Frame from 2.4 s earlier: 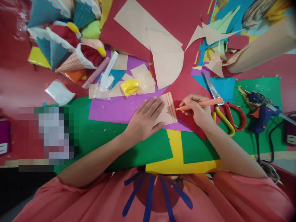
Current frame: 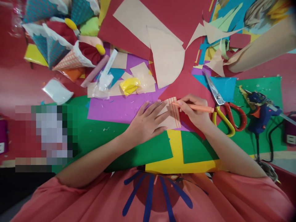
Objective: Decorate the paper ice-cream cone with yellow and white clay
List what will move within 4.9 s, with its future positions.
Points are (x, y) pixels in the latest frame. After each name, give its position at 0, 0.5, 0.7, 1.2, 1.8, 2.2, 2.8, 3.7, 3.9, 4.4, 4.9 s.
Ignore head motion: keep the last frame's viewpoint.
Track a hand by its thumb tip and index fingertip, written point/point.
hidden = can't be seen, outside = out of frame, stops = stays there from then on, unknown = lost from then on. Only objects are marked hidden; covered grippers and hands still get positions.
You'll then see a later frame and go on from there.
orange marker pen: (193, 107) (190, 107) (190, 108) (198, 106) (191, 108) (192, 109) (193, 107) (197, 106) (198, 105) (201, 105) (191, 107)
beige paper cone cutout with orange stripes: (167, 116) (168, 116) (168, 116) (168, 115) (168, 114) (168, 113) (167, 112) (167, 112) (166, 110) (165, 107) (165, 106)
right hand: (178, 101)/(180, 107) (174, 103)/(177, 108) (174, 103)/(178, 110) (180, 100)/(182, 109) (175, 104)/(177, 109) (175, 106)/(180, 112) (177, 102)/(180, 110) (180, 101)/(182, 109) (183, 98)/(182, 103) (186, 96)/(183, 103) (176, 102)/(178, 108)

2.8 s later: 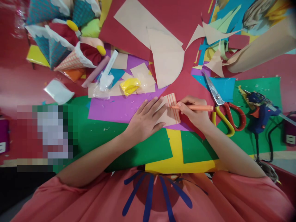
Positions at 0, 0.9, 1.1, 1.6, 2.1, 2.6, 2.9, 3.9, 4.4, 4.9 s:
orange marker pen: (192, 107) (196, 106) (198, 105) (201, 105) (191, 107) (191, 107) (192, 107) stops
beige paper cone cutout with orange stripes: (167, 112) (167, 112) (166, 110) (165, 107) stops
right hand: (177, 102)/(180, 110) (179, 101)/(182, 108) (183, 98)/(182, 103) (186, 96)/(183, 103) (176, 102)/(178, 108) (175, 103)/(177, 109) (175, 104)/(180, 112) (177, 107)/(182, 115) stops

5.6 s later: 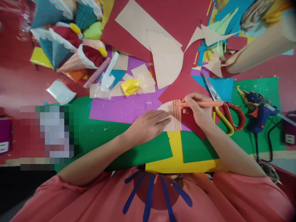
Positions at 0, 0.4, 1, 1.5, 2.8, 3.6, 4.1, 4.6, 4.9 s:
orange marker pen: (199, 104) (194, 105) (192, 105) (192, 106) (190, 105) (191, 106) (196, 104) (190, 107) (191, 107)
beige paper cone cutout with orange stripes: (169, 117) (171, 120) (171, 120) (171, 120) (170, 112) (170, 112) (170, 110) stops
left hand: (164, 125)/(170, 119) (166, 127)/(171, 120) (166, 127)/(171, 120) (166, 126)/(172, 120) (163, 124)/(170, 114) (163, 123)/(170, 114) (162, 122)/(170, 112) (160, 119)/(168, 110) (160, 119)/(168, 110)
right hand: (183, 97)/(184, 104) (180, 99)/(180, 104) (178, 100)/(180, 107) (178, 100)/(181, 107) (175, 101)/(177, 106) (176, 102)/(178, 108) (181, 100)/(183, 107) (176, 103)/(177, 108) (176, 104)/(178, 111)

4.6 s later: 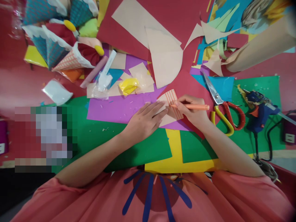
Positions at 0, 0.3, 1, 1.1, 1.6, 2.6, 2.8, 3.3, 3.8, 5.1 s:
orange marker pen: (190, 107) (191, 107) (192, 106) (191, 106) (195, 105) (192, 108) (192, 109) (199, 103) (194, 105) (191, 106)
beige paper cone cutout with orange stripes: (168, 109) (168, 108) (168, 107) (168, 107) (168, 107) (168, 107) (168, 107) (168, 107) (173, 120) (173, 119)
left hand: (159, 119)/(167, 110) (159, 119)/(167, 110) (160, 120)/(167, 109) (160, 120)/(168, 109) (160, 120)/(168, 108) (160, 120)/(168, 109) (160, 120)/(168, 109) (160, 119)/(167, 108) (166, 129)/(172, 118) (166, 129)/(171, 118)
right hand: (175, 102)/(176, 108) (175, 104)/(177, 111) (175, 102)/(178, 109) (175, 102)/(178, 110) (179, 105)/(184, 112) (177, 108)/(184, 115) (178, 109)/(184, 116) (184, 101)/(188, 109) (179, 99)/(180, 105) (178, 102)/(181, 109)

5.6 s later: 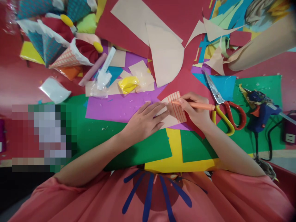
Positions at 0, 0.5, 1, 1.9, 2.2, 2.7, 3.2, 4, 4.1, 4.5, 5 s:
beige paper cone cutout with orange stripes: (172, 111) (171, 111) (171, 111) (171, 109) (171, 109) (170, 107) (169, 106) (168, 106) (168, 106) (168, 106) (174, 119)
left hand: (162, 122)/(169, 112) (162, 122)/(169, 112) (163, 122)/(168, 111) (162, 120)/(167, 108) (162, 120)/(167, 108) (161, 119)/(166, 106) (162, 119)/(166, 106) (162, 120)/(166, 106) (161, 120)/(166, 106) (162, 120)/(166, 106) (165, 130)/(173, 117)
right hand: (179, 100)/(180, 105) (176, 101)/(176, 105) (176, 102)/(179, 108) (176, 102)/(179, 109) (176, 103)/(180, 110) (180, 100)/(183, 109) (176, 103)/(180, 111) (178, 107)/(184, 115) (179, 108)/(183, 115) (180, 109)/(183, 116) (183, 97)/(181, 103)

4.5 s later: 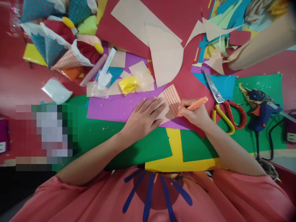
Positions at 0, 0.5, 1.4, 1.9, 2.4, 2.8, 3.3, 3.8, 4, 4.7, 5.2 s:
orange marker pen: (192, 107) (199, 105) (193, 104) (199, 104) (191, 105) (190, 105) (191, 106) (191, 106) (190, 106) (194, 105) (192, 107)
beige paper cone cutout with orange stripes: (168, 105) (174, 118) (174, 118) (173, 114) (172, 112) (172, 112) (172, 112) (171, 109) stops
left hand: (162, 120)/(166, 105) (165, 129)/(173, 117) (166, 129)/(173, 117) (164, 124)/(170, 112) (162, 121)/(168, 111) (162, 121)/(168, 111) (162, 121)/(169, 111) (161, 119)/(168, 108) stops
right hand: (180, 108)/(183, 115) (183, 96)/(181, 103) (178, 99)/(177, 106) (183, 97)/(181, 102) (177, 100)/(176, 102) (176, 100)/(176, 103) (176, 103)/(176, 107) (178, 101)/(177, 105) (176, 102)/(175, 105) (178, 103)/(178, 109) (177, 106)/(178, 112)

